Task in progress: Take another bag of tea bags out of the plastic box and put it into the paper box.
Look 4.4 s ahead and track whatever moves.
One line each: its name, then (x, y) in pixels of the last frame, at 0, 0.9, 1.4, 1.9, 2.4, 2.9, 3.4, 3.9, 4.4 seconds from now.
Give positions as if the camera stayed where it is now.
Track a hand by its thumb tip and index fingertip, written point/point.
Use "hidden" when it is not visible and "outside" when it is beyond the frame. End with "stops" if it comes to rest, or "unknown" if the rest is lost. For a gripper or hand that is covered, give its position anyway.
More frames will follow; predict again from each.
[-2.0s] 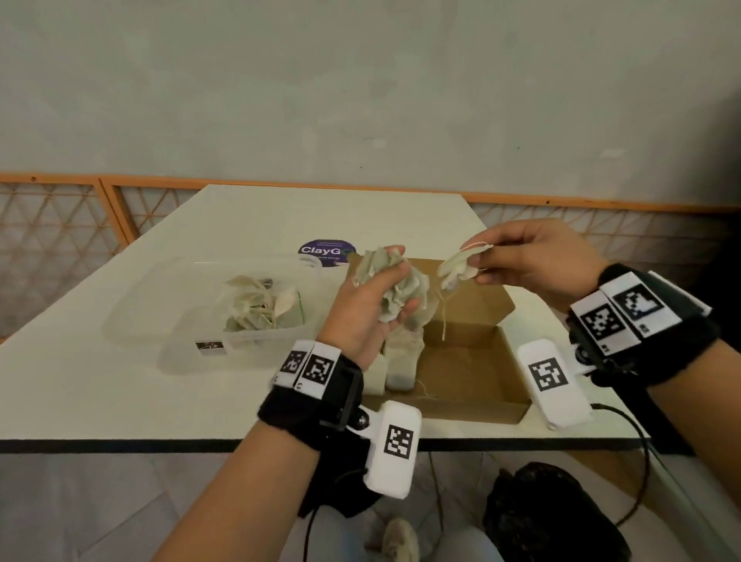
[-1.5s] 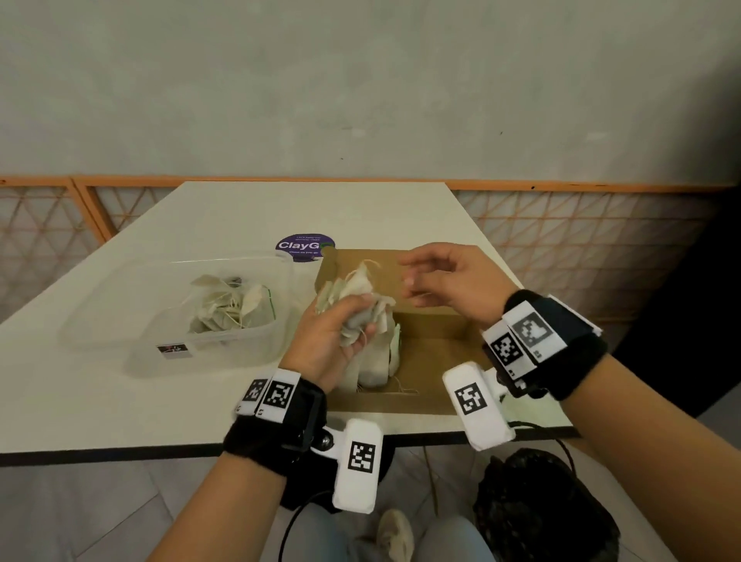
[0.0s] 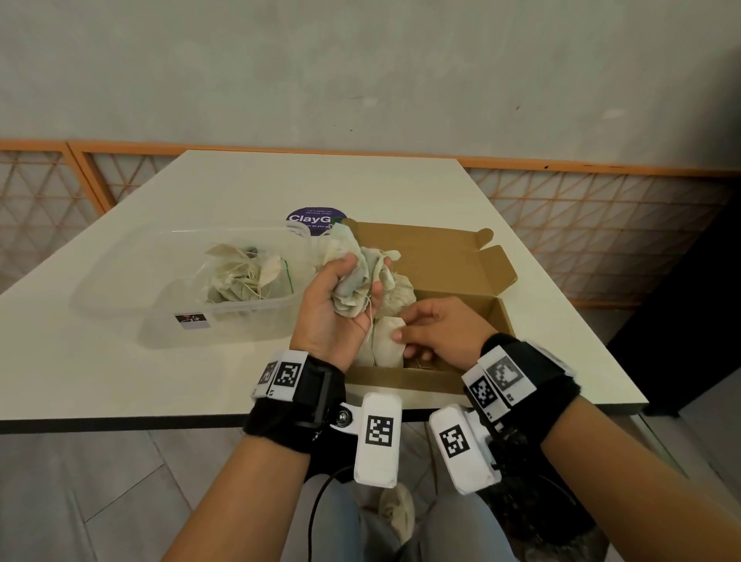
bunch of tea bags: (353, 276) (364, 276) (370, 282) (372, 281) (390, 295) (374, 283) (375, 282) (372, 283) (380, 286)
pale tea bag: hidden (404, 251) (413, 247) (446, 283) (433, 264) (450, 275) (441, 309) (432, 309) (432, 307)
left hand: (356, 256)/(364, 252) (368, 248)/(390, 252) (370, 252)/(395, 251) (375, 258)/(389, 258) (402, 273)/(419, 269) (381, 261)/(394, 255) (381, 262)/(394, 256) (379, 260)/(394, 255) (393, 264)/(399, 259)
right hand: (390, 333)/(393, 325) (413, 226)/(411, 225) (431, 216)/(431, 225) (442, 259)/(442, 255) (431, 256)/(429, 253) (458, 268)/(460, 268) (439, 296)/(441, 296) (439, 300)/(434, 295) (417, 209)/(423, 242)

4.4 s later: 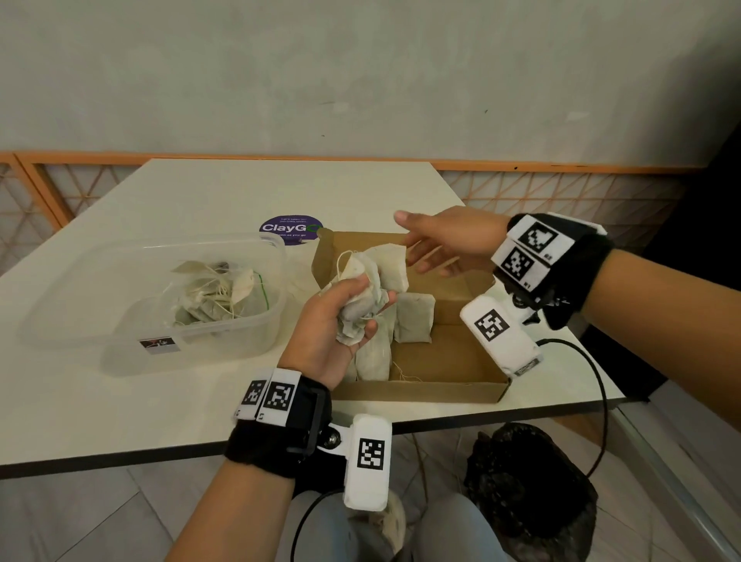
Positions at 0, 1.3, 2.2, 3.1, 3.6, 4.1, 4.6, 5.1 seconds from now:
bunch of tea bags: (359, 298) (354, 297) (360, 295) (355, 307) (357, 309) (359, 308) (345, 307) (331, 307)
pale tea bag: (388, 267) (415, 323) stops
pale tea bag: hidden hidden hidden (433, 307) (413, 297) (399, 284) (406, 291) (383, 352)
pale tea bag: hidden hidden hidden (387, 276) (387, 278) (377, 279) (371, 278) (352, 268)
left hand: (371, 276)/(378, 270) (364, 275)/(373, 271) (356, 262)/(378, 270) (376, 278)/(377, 274) (380, 280)/(380, 277) (392, 283)/(388, 277) (374, 282)/(370, 274) (349, 272)/(347, 268)
right hand: (393, 218)/(401, 250) (419, 295)/(425, 281) (371, 248)/(387, 247) (412, 272)/(411, 273) (409, 301)/(404, 275) (398, 272)/(395, 272) (401, 274)/(406, 273) (373, 342)/(374, 336)

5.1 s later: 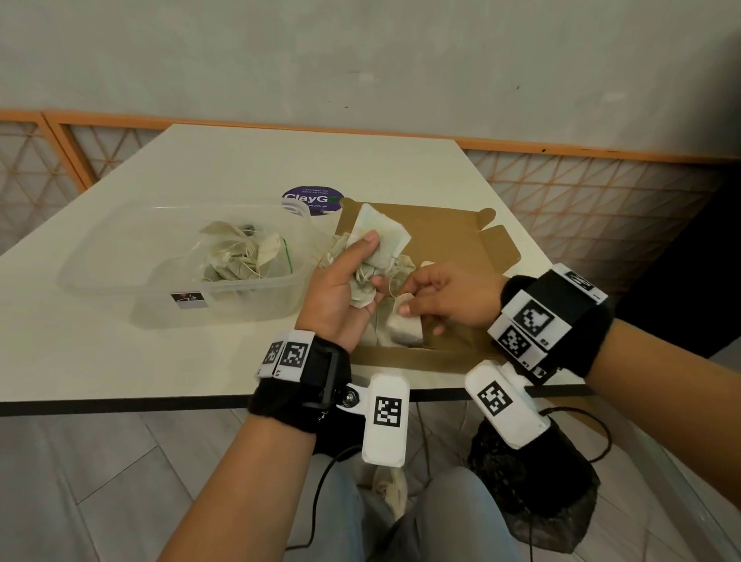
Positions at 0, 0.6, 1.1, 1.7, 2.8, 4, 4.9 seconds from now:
bunch of tea bags: (357, 272) (359, 272) (359, 273) (377, 275) (375, 274) (382, 274) (382, 276)
pale tea bag: (380, 234) (381, 236) (385, 237) (424, 250) (474, 293) hidden hidden
left hand: (377, 238)/(375, 234) (379, 238)/(376, 235) (381, 239)/(382, 234) (408, 254)/(401, 250) (398, 249)/(393, 248) (401, 240)/(406, 247) (399, 247)/(404, 245)
right hand: (395, 311)/(396, 305) (390, 323)/(387, 311) (400, 294)/(386, 299) (427, 237)/(433, 237) (475, 276)/(476, 270) (440, 256)/(440, 250) (442, 262)/(442, 252)

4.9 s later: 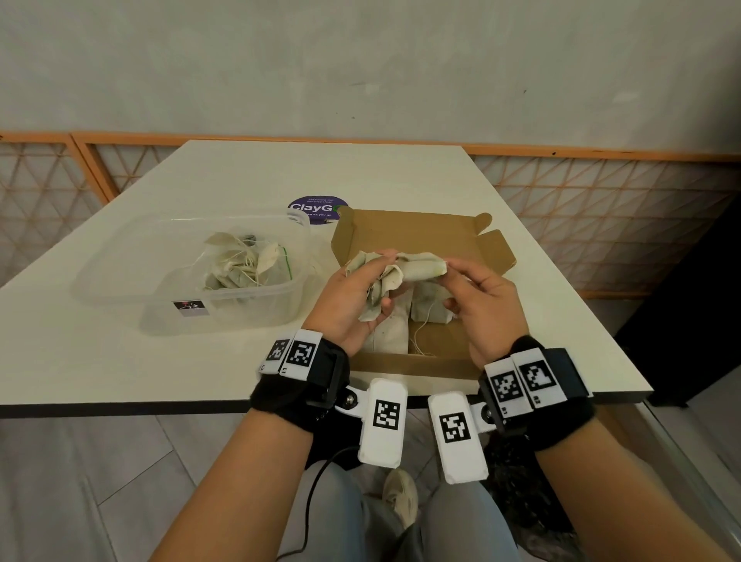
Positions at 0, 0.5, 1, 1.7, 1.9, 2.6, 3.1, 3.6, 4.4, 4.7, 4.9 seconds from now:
pale tea bag: (421, 268) (433, 262) (410, 271) (431, 255) (422, 263) (419, 275) (430, 275) (433, 273) (425, 278) (435, 286) (468, 277)
left hand: (392, 254)/(398, 251) (416, 265)/(416, 270) (412, 268)/(408, 275) (397, 262)/(388, 261) (389, 257)/(380, 255) (408, 270)/(400, 274) (414, 265)/(409, 274) (411, 277)/(412, 277) (416, 278)/(407, 276) (415, 273)/(402, 278) (409, 265)/(392, 273)
right hand: (436, 268)/(435, 258) (440, 266)/(436, 261) (420, 274)/(418, 260) (452, 259)/(454, 254) (441, 267)/(436, 258) (431, 261)/(432, 246) (435, 266)/(437, 261) (446, 262)/(452, 262) (447, 262)/(448, 261) (431, 262)/(438, 259) (462, 261)/(470, 258)

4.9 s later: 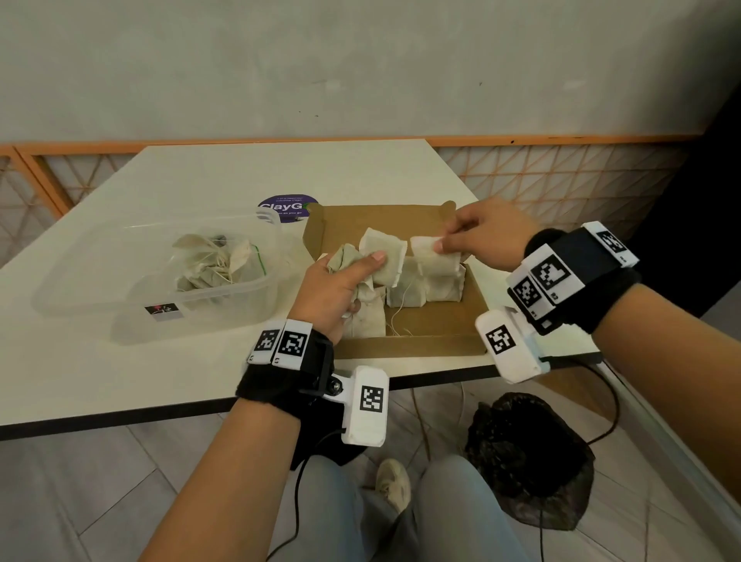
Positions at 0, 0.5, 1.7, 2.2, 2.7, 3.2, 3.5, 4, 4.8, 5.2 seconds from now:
pale tea bag: (434, 255) (442, 297) (436, 277) stops
pale tea bag: (382, 256) (380, 254) (383, 251) (403, 292) (391, 288) stops
pale tea bag: hidden hidden hidden hidden hidden hidden (358, 259) (405, 252) (360, 233) (362, 231)
left hand: (381, 253)/(365, 261) (377, 251)/(365, 258) (378, 251)/(370, 257) (357, 238)/(361, 246) (358, 239)/(362, 250) (336, 230)/(359, 248) (344, 234)/(372, 257) (336, 236)/(361, 243) (351, 243)/(362, 242) (349, 245)/(366, 242)
right hand: (431, 245)/(438, 242) (439, 285)/(438, 281) (379, 244)/(385, 253) (411, 290)/(410, 285) (412, 239)/(407, 232) (396, 271)/(391, 265) (361, 270)/(364, 261) (410, 246)/(425, 243) (374, 265)/(392, 267) (359, 278)/(360, 274)

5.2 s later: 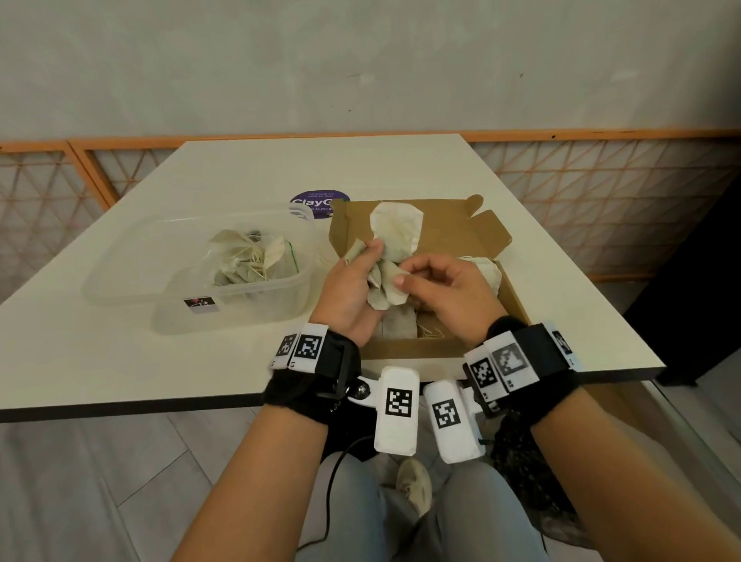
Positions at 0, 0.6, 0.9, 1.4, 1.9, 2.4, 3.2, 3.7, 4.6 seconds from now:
bunch of tea bags: (380, 282) (387, 284) (386, 282) (383, 279) (383, 279) (383, 284) (385, 276) (386, 253) (395, 275)
pale tea bag: (397, 229) (413, 253) (409, 250) (407, 244) (408, 244) (406, 246) (384, 228) (369, 232) (420, 255)
pale tea bag: hidden hidden hidden hidden hidden hidden (394, 285) (419, 262) (416, 301)
left hand: (383, 244)/(400, 241) (407, 255)/(413, 260) (406, 253)/(410, 265) (402, 255)/(407, 253) (408, 263)/(413, 251) (374, 220)/(419, 238) (381, 236)/(399, 240) (375, 243)/(391, 237) (410, 242)/(423, 254)
right hand: (393, 278)/(395, 275) (426, 261)/(429, 253) (423, 276)/(417, 274) (417, 256)/(419, 252) (417, 239)/(417, 238) (418, 226)/(420, 223) (394, 281)/(399, 283) (438, 240)/(440, 233) (408, 231)/(406, 229)

